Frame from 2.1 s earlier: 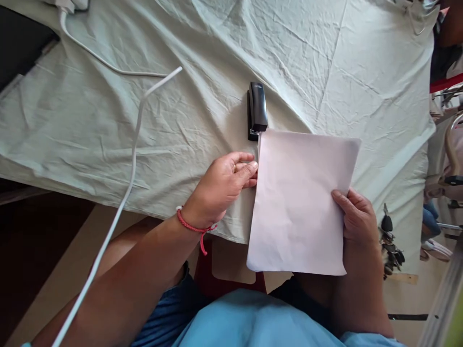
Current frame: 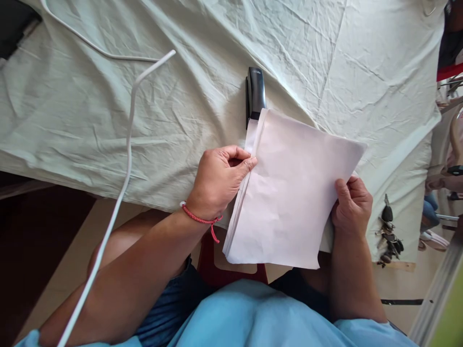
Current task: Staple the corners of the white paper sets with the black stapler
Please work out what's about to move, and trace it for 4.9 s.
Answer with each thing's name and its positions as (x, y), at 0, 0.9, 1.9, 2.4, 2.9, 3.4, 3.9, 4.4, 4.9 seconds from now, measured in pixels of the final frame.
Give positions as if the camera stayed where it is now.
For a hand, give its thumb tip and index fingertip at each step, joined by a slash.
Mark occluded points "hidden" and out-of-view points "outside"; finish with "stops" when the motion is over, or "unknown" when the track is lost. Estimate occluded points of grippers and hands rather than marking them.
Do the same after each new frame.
stack of white paper sheets: (291, 191) (292, 199) stops
left hand: (261, 160)/(255, 164) (258, 162)/(251, 164) (254, 155)/(250, 173) (256, 158)/(247, 174) (252, 155)/(249, 173) (252, 157)/(249, 176) (249, 156)/(245, 175) (249, 156)/(247, 175) (252, 158)/(251, 175)
right hand: (337, 180)/(335, 178) (332, 181)/(336, 188) (332, 180)/(333, 185) (331, 181)/(334, 187) (335, 179)/(338, 182) (335, 180)/(336, 186) (334, 178)/(333, 183) stops

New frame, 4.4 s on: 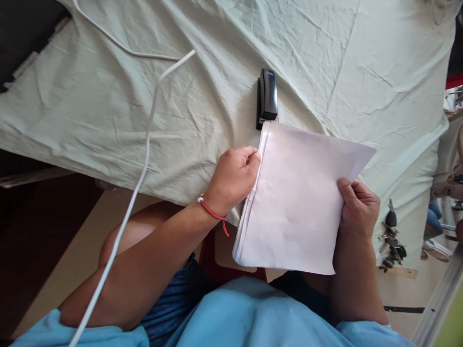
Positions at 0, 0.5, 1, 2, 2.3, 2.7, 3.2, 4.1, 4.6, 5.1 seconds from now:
stack of white paper sheets: (299, 198) (298, 198) (297, 197) (297, 201) (297, 200) (296, 199) (293, 201) (290, 200) (289, 199) (295, 199)
right hand: (339, 180)/(339, 185) (339, 180)/(338, 184) (347, 178)/(350, 181) (345, 177)/(347, 180) (345, 176)/(347, 180) (344, 176)/(346, 180) (336, 177)/(338, 181) (327, 178)/(335, 176) (340, 177)/(351, 167) (340, 182)/(334, 182)

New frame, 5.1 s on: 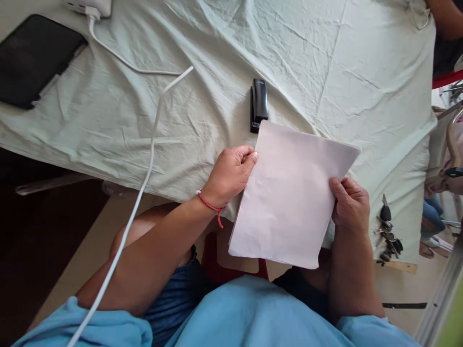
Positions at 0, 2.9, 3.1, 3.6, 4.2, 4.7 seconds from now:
stack of white paper sheets: (289, 196) (318, 177) (308, 192) (320, 177) (299, 171) (295, 191)
left hand: (260, 154)/(256, 167) (261, 157)/(260, 130) (259, 161)/(261, 157) (259, 157)/(262, 156) (259, 157)/(256, 167) (260, 158)/(256, 161)
right hand: (331, 178)/(327, 179) (363, 189)/(357, 185) unknown

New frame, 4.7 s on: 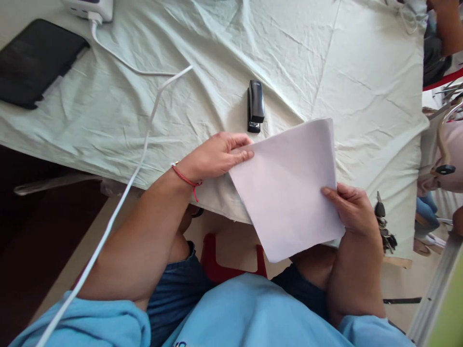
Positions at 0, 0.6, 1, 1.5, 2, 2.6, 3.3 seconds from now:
stack of white paper sheets: (291, 188) (301, 179) (293, 186) stops
left hand: (256, 156)/(253, 159) (259, 142)/(248, 147) (254, 144)/(245, 156) (250, 148)/(253, 152) (247, 145)/(247, 140) (249, 129)/(251, 144) (250, 140)/(250, 145)
right hand: (324, 191)/(321, 186) (328, 183)/(327, 180) stops

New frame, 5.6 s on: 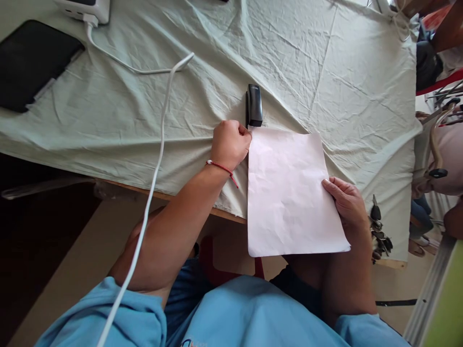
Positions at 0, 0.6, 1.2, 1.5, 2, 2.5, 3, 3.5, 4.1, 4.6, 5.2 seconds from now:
stack of white paper sheets: (292, 193) (288, 188) (287, 188) (297, 183) (308, 182) (286, 179) (287, 179) (288, 177) stops
left hand: (247, 134)/(247, 137) (238, 132)/(257, 120) (241, 135)/(257, 119) (236, 140)/(249, 113) (253, 169)/(250, 159) (252, 163)/(247, 168) (254, 158)/(243, 165) (249, 157)/(247, 161) (252, 159)/(248, 164) (249, 157)/(245, 163) (248, 160)/(249, 158)
right hand: (321, 181)/(322, 188) (319, 180)/(319, 187) (316, 175)/(313, 174) (324, 176)/(323, 176) (336, 176)/(335, 172) (318, 175)/(315, 175) (316, 176)/(318, 173) (318, 176)/(320, 172) stops

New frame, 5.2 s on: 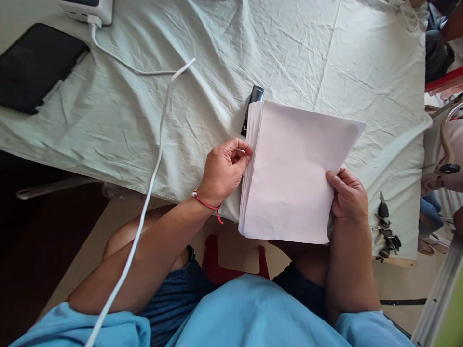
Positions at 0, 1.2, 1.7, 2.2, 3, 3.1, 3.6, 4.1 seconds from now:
left hand: (251, 157)/(252, 156) (259, 160)/(251, 162) (252, 157)/(243, 154) (256, 153)/(255, 157) (254, 159)/(252, 160) (253, 159)/(250, 158) (256, 157)/(253, 153) (257, 159)/(253, 166)

